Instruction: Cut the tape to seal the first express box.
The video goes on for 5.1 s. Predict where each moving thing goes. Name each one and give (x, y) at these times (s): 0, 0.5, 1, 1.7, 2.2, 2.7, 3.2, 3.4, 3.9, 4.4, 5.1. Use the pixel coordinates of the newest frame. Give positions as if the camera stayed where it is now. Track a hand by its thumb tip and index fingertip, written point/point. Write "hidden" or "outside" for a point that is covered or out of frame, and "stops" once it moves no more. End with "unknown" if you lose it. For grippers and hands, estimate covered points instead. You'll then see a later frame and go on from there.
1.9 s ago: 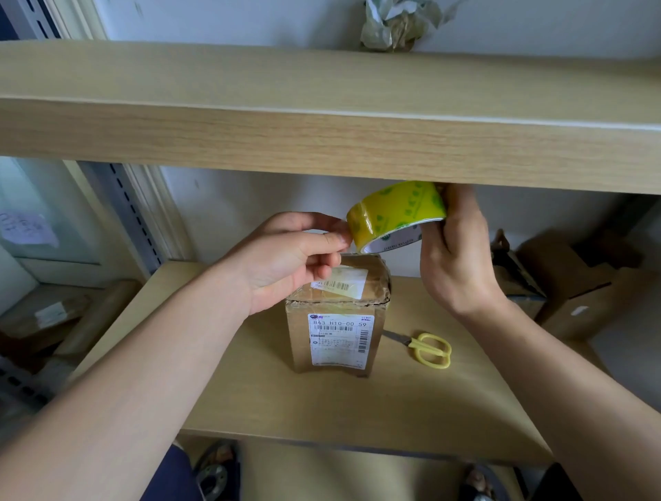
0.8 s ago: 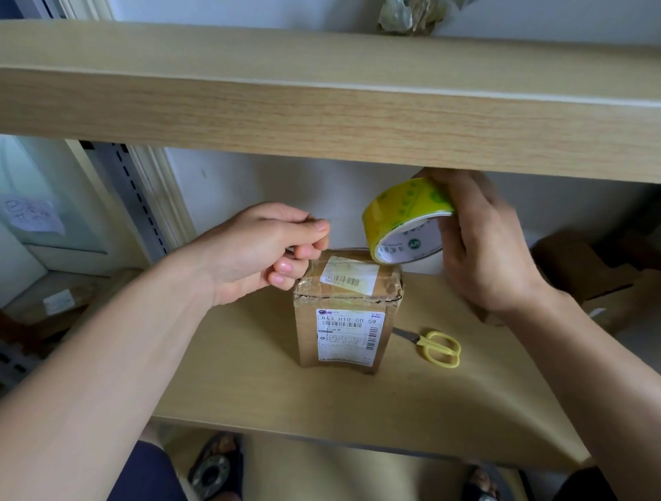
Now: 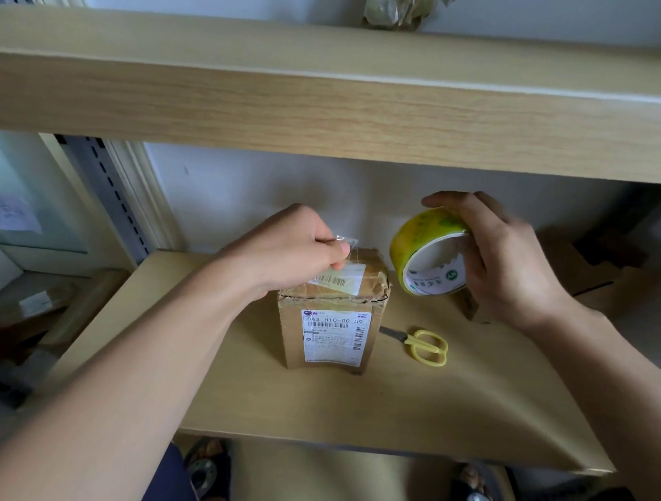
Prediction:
small cardboard box with white shipping labels: (333, 314) (333, 314) (333, 314) (333, 314) (337, 313) (339, 311) (352, 311) (349, 310) (340, 310) (322, 311) (301, 325)
yellow-green roll of packing tape: (433, 253) (427, 260) (426, 269) (428, 270) (431, 271) (418, 249) (401, 230) (408, 245) (414, 259) (420, 284) (391, 273)
left hand: (348, 243)/(339, 270) (340, 254)/(312, 267) (352, 260)/(317, 257) (395, 336)/(371, 236) (381, 340)/(361, 265) (389, 328)/(361, 255) (391, 316)/(355, 257) (376, 313)/(346, 252) (347, 313)/(316, 253) (309, 324)/(287, 264) (275, 349)/(270, 277)
right hand: (467, 233)/(429, 197) (455, 246)/(428, 215) (452, 261)/(428, 227) (435, 262)/(434, 252) (426, 284)/(425, 270) (421, 256)/(416, 253) (386, 250)/(392, 245) (405, 263)/(420, 249) (440, 257)/(422, 253) (442, 273)/(416, 256) (393, 264)/(395, 261)

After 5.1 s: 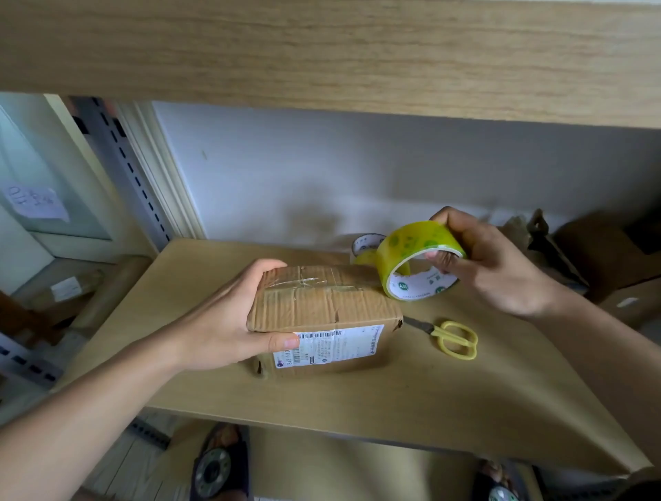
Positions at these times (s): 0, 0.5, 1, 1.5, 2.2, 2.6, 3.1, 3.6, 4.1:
small cardboard box with white shipping labels: (323, 315) (329, 317) (328, 316) (335, 314) (333, 310) (330, 310) (372, 299) (373, 305) (354, 300)
yellow-green roll of packing tape: (419, 261) (438, 264) (442, 284) (427, 293) (427, 288) (430, 287) (444, 221) (432, 218) (476, 232)
left hand: (298, 340)/(291, 266) (302, 337)/(292, 268) (302, 338)/(291, 268) (315, 347)/(287, 244) (416, 336)/(378, 241) (415, 330)/(380, 263) (419, 292)/(375, 235) (410, 291)/(377, 234) (362, 291)/(335, 234)
right hand: (423, 252)/(424, 248) (452, 251)/(434, 241) (452, 279)/(437, 270) (429, 284)/(418, 270) (431, 279)/(414, 267) (441, 282)/(426, 262) (431, 234)/(432, 221) (436, 219)/(428, 221) (494, 219)/(465, 197)

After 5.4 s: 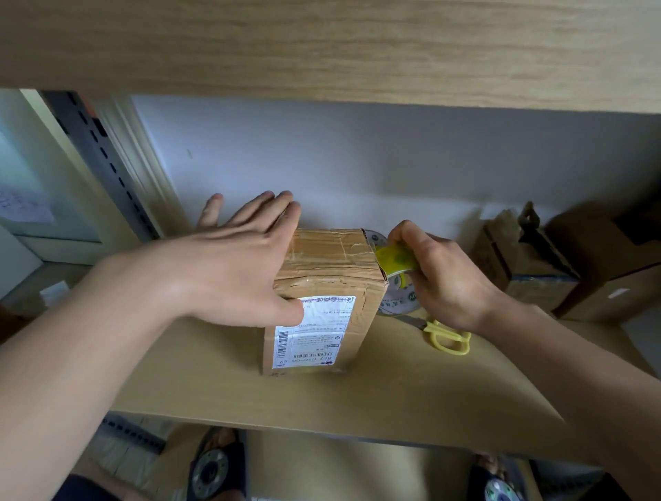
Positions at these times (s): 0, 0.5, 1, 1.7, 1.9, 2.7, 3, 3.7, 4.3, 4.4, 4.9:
small cardboard box with white shipping labels: (323, 300) (309, 310) (337, 303) (314, 308) (312, 310) (282, 322) (282, 320) (349, 305) (332, 299) (323, 298) (346, 295)
yellow-green roll of packing tape: (401, 274) (390, 273) (401, 237) (409, 256) (440, 263) (386, 299) (380, 296) (406, 205) (452, 214) (450, 233) (450, 233)
left hand: (306, 304)/(299, 199) (381, 320)/(358, 239) (360, 301)/(334, 224) (301, 323)/(293, 239) (285, 331)/(279, 246) (240, 358)/(247, 270) (313, 357)/(309, 258) (386, 288)/(359, 226) (346, 290)/(324, 221) (337, 288)/(315, 218) (347, 288)/(310, 196)
right hand: (412, 267)/(390, 250) (412, 267)/(388, 246) (399, 243)/(403, 231) (433, 258)/(419, 242) (468, 263)/(443, 248) (397, 289)/(375, 264) (394, 281)/(367, 256) (415, 198)/(408, 205) (469, 196)/(452, 189) (474, 210)/(447, 199) (456, 206)/(453, 199)

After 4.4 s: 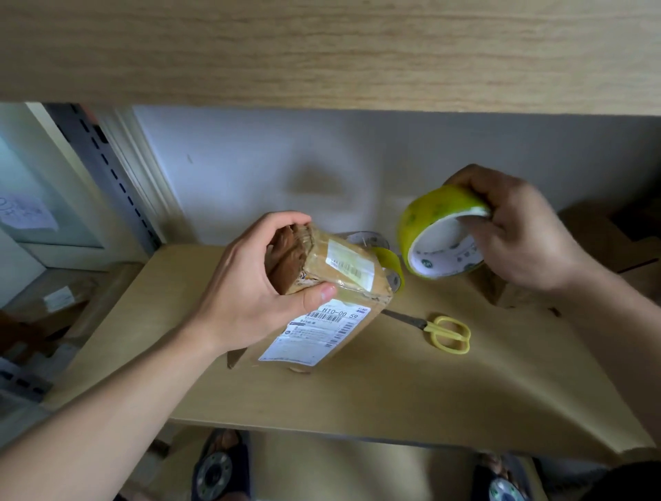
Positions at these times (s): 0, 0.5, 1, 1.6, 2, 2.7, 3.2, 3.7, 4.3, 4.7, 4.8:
small cardboard box with white shipping labels: (320, 300) (343, 296) (333, 299) (319, 307) (323, 307) (323, 307) (314, 319) stops
yellow-green roll of packing tape: (445, 232) (446, 233) (443, 232) (417, 256) (417, 256) (414, 238) (362, 219) (362, 208) stops
yellow-handled scissors: (436, 330) (436, 330) (436, 330) (436, 330) (436, 330) (436, 330) (435, 329) (460, 278) (439, 269) (422, 252) (416, 249)
left hand: (333, 289)/(311, 220) (343, 289)/(306, 199) (326, 301)/(307, 233) (305, 323)/(307, 228) (417, 217)/(398, 231) (401, 223)/(411, 229) (356, 204)/(365, 210) (346, 212)/(359, 203) stops
right hand: (468, 210)/(441, 199) (451, 206)/(447, 199) (460, 216)/(443, 206) (419, 252)/(426, 227) (422, 252)/(431, 222) (436, 322)/(432, 305) (437, 333)/(427, 315) (457, 290)/(442, 282) (444, 271)/(425, 280) (426, 253)/(404, 268) (414, 254)/(400, 266)

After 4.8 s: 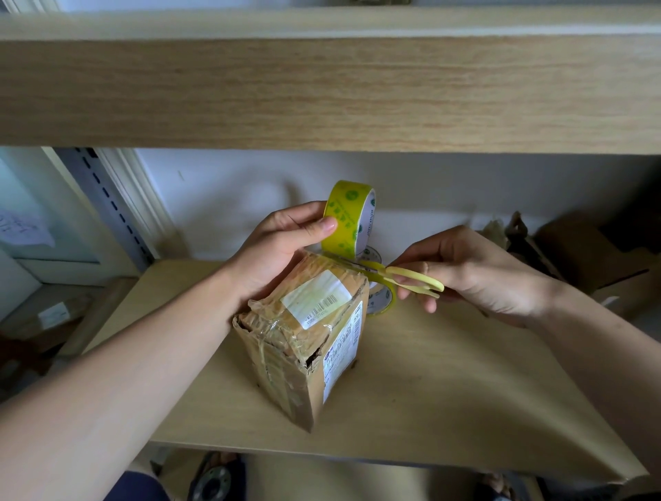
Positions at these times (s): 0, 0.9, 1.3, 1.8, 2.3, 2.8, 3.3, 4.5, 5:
small cardboard box with white shipping labels: (305, 336) (305, 336) (305, 336) (305, 336) (305, 336) (306, 337) (309, 333) (315, 322) (321, 317)
yellow-green roll of packing tape: (349, 220) (328, 204) (280, 239) (276, 276) (270, 279) hidden hidden hidden hidden
yellow-handled scissors: (389, 274) (386, 274) (385, 276) (381, 284) (380, 286) (380, 274) (420, 298) (433, 336) hidden
left hand: (331, 226)/(350, 216) (315, 212)/(326, 200) (276, 221)/(279, 217) (270, 291)/(281, 286) (278, 280)/(303, 271) (362, 321)/(319, 227) (344, 330)/(329, 233) (317, 353)/(325, 250) (320, 322)/(313, 252)
right hand: (399, 271)/(388, 283) (403, 282)/(388, 278) (402, 282)/(389, 276) (393, 290)/(384, 281) (390, 300)/(382, 286) (388, 292)/(384, 278) (417, 291)/(418, 285) (391, 273)/(394, 291) (340, 273)/(338, 250)

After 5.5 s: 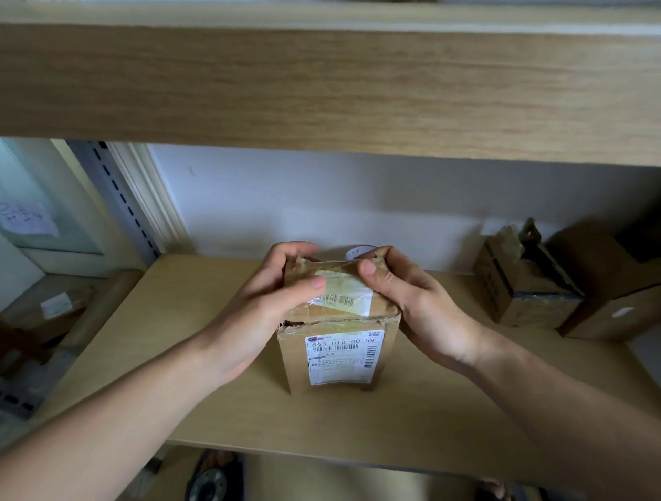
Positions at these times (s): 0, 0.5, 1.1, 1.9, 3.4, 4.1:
left hand: (321, 288)/(323, 257) (309, 268)/(320, 269) (299, 259)/(306, 280) (299, 275)/(312, 279) (321, 270)/(318, 281) (319, 265)/(322, 274)
right hand: (364, 266)/(355, 269) (374, 256)/(360, 270) (359, 282)/(348, 265) (364, 279)/(350, 266) (355, 266)/(343, 274) (360, 259)/(341, 272)

